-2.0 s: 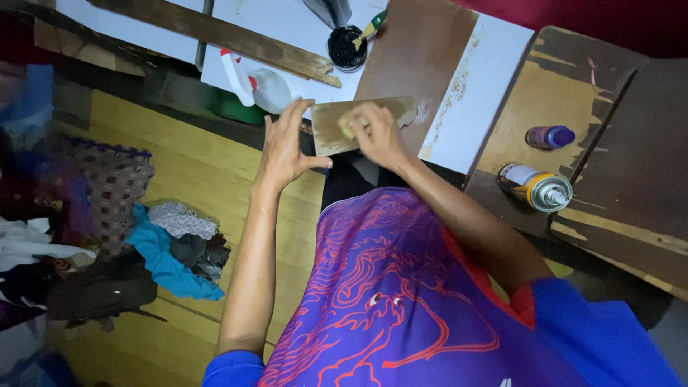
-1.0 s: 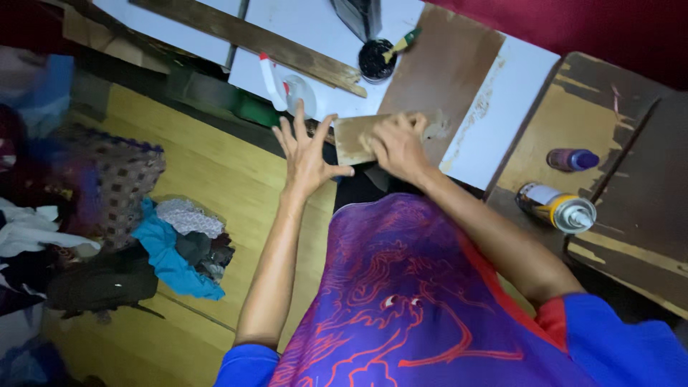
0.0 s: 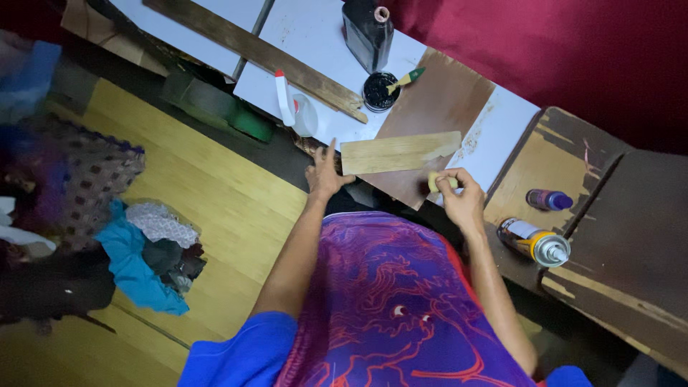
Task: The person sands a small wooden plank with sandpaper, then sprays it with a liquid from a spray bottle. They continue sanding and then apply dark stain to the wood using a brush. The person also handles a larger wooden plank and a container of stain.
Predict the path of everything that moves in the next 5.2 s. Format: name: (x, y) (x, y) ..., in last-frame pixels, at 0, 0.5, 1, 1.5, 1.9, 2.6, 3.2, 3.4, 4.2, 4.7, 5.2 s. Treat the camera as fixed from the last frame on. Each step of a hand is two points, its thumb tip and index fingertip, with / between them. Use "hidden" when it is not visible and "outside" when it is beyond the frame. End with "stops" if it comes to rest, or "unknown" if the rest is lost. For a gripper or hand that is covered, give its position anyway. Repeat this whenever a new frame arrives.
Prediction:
piece of sandpaper: (437, 182) (440, 179) (436, 211) (459, 262) (474, 261) (467, 252) (445, 237) (445, 238) (440, 242) (450, 244) (446, 254)
white spray bottle with red nozzle: (296, 108) (292, 112) (324, 134) (422, 185) (435, 191) (390, 221) (340, 230) (341, 226) (358, 213) (384, 194) (329, 138)
left hand: (352, 177)/(332, 141) (316, 134)/(273, 85) (341, 139)/(337, 113) (443, 192)/(445, 178) (448, 189)/(447, 180) (398, 212)/(392, 206) (353, 214)/(350, 203) (355, 211)/(350, 206) (374, 211)/(371, 202) (402, 191)/(395, 177) (351, 129)/(330, 105)
right hand: (440, 178)/(443, 174) (442, 176)/(444, 172) (440, 212)/(443, 210) (463, 263)/(463, 261) (478, 261)/(479, 258) (472, 251)/(470, 248) (449, 236)/(447, 232) (447, 237)/(446, 233) (444, 241)/(444, 237) (455, 245)/(456, 239) (449, 254)/(449, 249)

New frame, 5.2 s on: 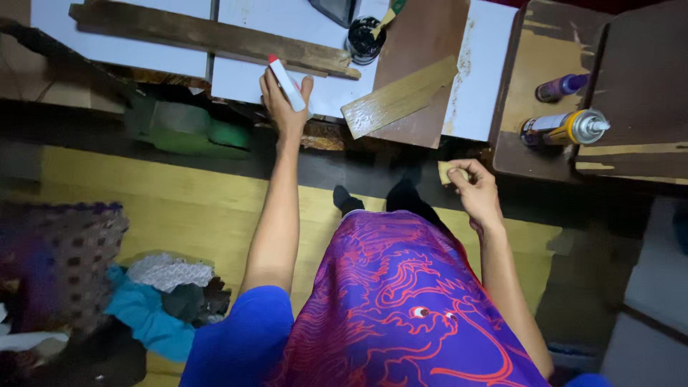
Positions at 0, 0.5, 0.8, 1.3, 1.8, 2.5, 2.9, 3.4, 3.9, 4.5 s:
small wooden plank: (400, 97) (400, 97) (400, 97) (399, 89) (416, 89) (561, 66) (524, 52) (493, 53) (524, 56) (510, 67)
piece of sandpaper: (446, 172) (444, 170) (439, 166) (436, 184) (443, 179) (429, 96) (419, 101) (420, 100) (430, 73) (432, 55)
white spray bottle with red nozzle: (290, 89) (296, 78) (297, 103) stops
left hand: (309, 80)/(278, 62) (318, 80)/(274, 50) (325, 124)/(275, 103) (358, 137)/(346, 93) (375, 127)/(357, 70) (443, 123)/(407, 19) (430, 127)/(384, 16) (419, 135)/(386, 18) (431, 131)/(393, 14) (433, 128)/(383, 25)
right hand: (449, 170)/(448, 166) (447, 170)/(447, 165) (442, 166)/(441, 163) (442, 184)/(440, 182) (447, 179)/(445, 175) (432, 91)/(429, 88) (424, 94)/(420, 94) (427, 102)/(422, 105) (436, 70)/(433, 70) (424, 52)/(420, 52)

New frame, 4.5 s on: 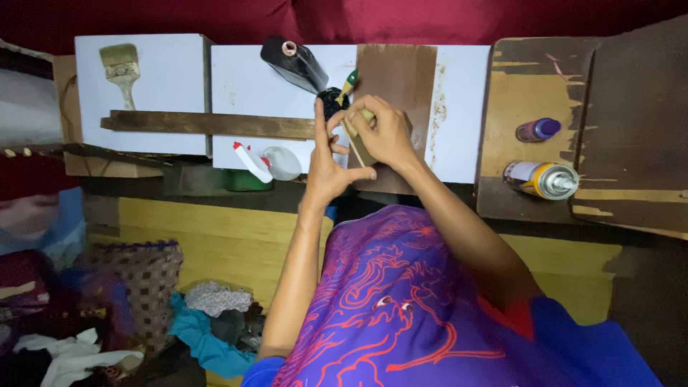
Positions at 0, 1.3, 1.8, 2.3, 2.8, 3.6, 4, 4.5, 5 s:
small wooden plank: (363, 145) (389, 132) (395, 127) (394, 133) (387, 133) (365, 138) (364, 141) (386, 132) (384, 144)
piece of sandpaper: (363, 115) (412, 113) (425, 113) (430, 133) (423, 133) (371, 118) (360, 123) (377, 156) (382, 128)
left hand: (376, 175)/(313, 101) (368, 183)/(338, 118) (364, 182)/(329, 122) (365, 178)/(330, 122) (359, 174)/(321, 117) (365, 175)/(312, 113) (365, 176)/(317, 107) (380, 176)/(337, 102) (387, 175)/(344, 100)
right hand: (354, 114)/(354, 114) (408, 121)/(401, 110) (426, 115)/(423, 115) (430, 135)/(427, 134) (420, 134)/(423, 137) (370, 120)/(367, 120) (364, 122)/(361, 121) (370, 154)/(369, 155) (375, 126)/(375, 123)

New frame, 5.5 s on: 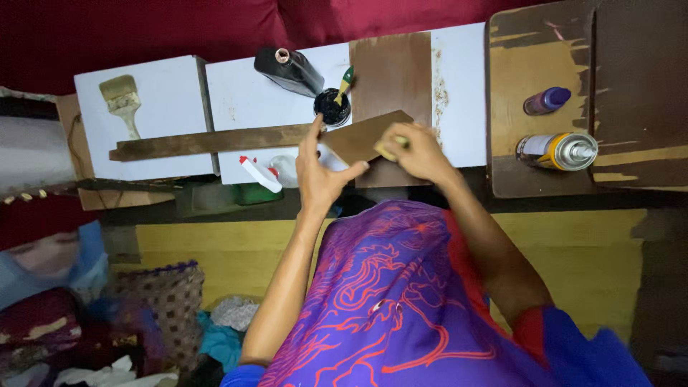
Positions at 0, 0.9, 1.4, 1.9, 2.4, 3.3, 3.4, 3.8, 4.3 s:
small wooden plank: (365, 138) (410, 112) (398, 117) stops
piece of sandpaper: (387, 148) (465, 147) (411, 148) (329, 166) (348, 146) (418, 73) stops
round cup of dark stain: (332, 108) (332, 108) (332, 108) (332, 108) (332, 108) (327, 67) (318, 73) (321, 97) (322, 101)
small green-handled brush: (344, 86) (344, 86) (344, 86) (344, 86) (344, 86) (356, 41) (343, 49) (352, 100) (352, 100)
left hand: (364, 164)/(315, 117) (378, 167)/(400, 173) (348, 166)/(350, 169) (271, 219)/(269, 215) (230, 218)/(229, 214) (328, 111)/(281, 27) (325, 106)/(290, 35) (326, 125)/(298, 68) (322, 127)/(296, 75)
right hand: (387, 144)/(386, 142) (463, 149)/(461, 150) (416, 149)/(413, 145) (345, 152)/(347, 154) (356, 150)/(363, 133) (340, 74)/(338, 33) (325, 77)/(325, 42) (346, 103)/(347, 95) (352, 104)/(355, 99)

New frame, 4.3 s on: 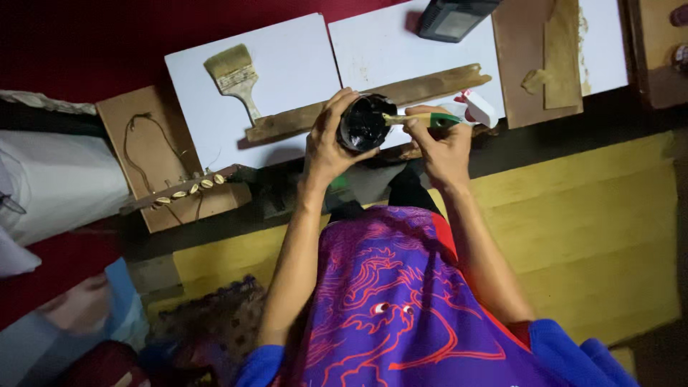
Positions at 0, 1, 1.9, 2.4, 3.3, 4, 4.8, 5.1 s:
round cup of dark stain: (367, 123) (384, 70) (359, 90) (401, 104) (410, 123) (417, 147) (399, 150) (416, 174)
small green-handled brush: (415, 119) (479, 100) (465, 36) (467, 94) (538, 123) (467, 87) (484, 137) (461, 183)
left hand: (378, 151)/(354, 100) (413, 94)/(377, 32) (395, 107)/(339, 63) (413, 132)/(395, 71) (432, 151)/(400, 100) (451, 167)/(407, 127) (420, 175)/(384, 131) (423, 206)/(411, 151)
right hand: (414, 124)/(414, 117) (500, 105)/(488, 102) (485, 39)/(470, 46) (475, 100)/(473, 104) (544, 152)/(528, 150) (465, 103)/(459, 108) (498, 160)/(483, 158) (474, 190)/(473, 186)

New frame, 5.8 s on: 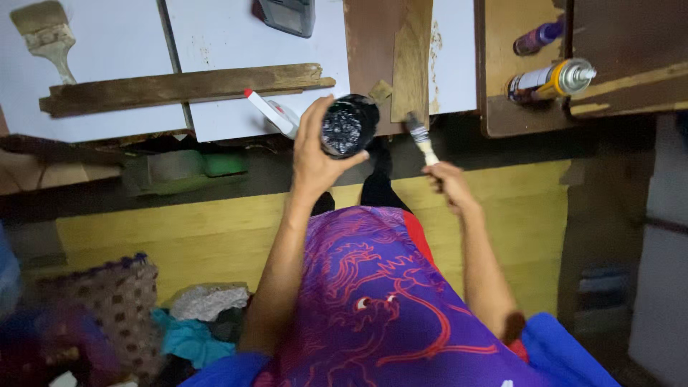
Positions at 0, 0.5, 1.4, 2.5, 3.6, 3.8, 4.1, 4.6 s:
round cup of dark stain: (348, 126) (309, 143) (311, 144) (367, 144) (355, 128) (355, 125) (383, 134) (343, 124)
small green-handled brush: (425, 146) (377, 132) (393, 104) (417, 160) (395, 110) (421, 99) (409, 148) (421, 140)
left hand: (367, 156)/(333, 95) (341, 162)/(281, 124) (343, 162)/(283, 127) (374, 168)/(355, 120) (371, 156)/(335, 107) (367, 150)/(339, 103) (388, 162)/(378, 112) (362, 149)/(323, 102)
right hand: (432, 168)/(426, 172) (389, 146)/(388, 156) (404, 117)/(398, 125) (440, 174)/(434, 184) (403, 119)/(396, 125) (437, 128)/(426, 135) (423, 156)/(428, 160) (428, 158)/(421, 166)

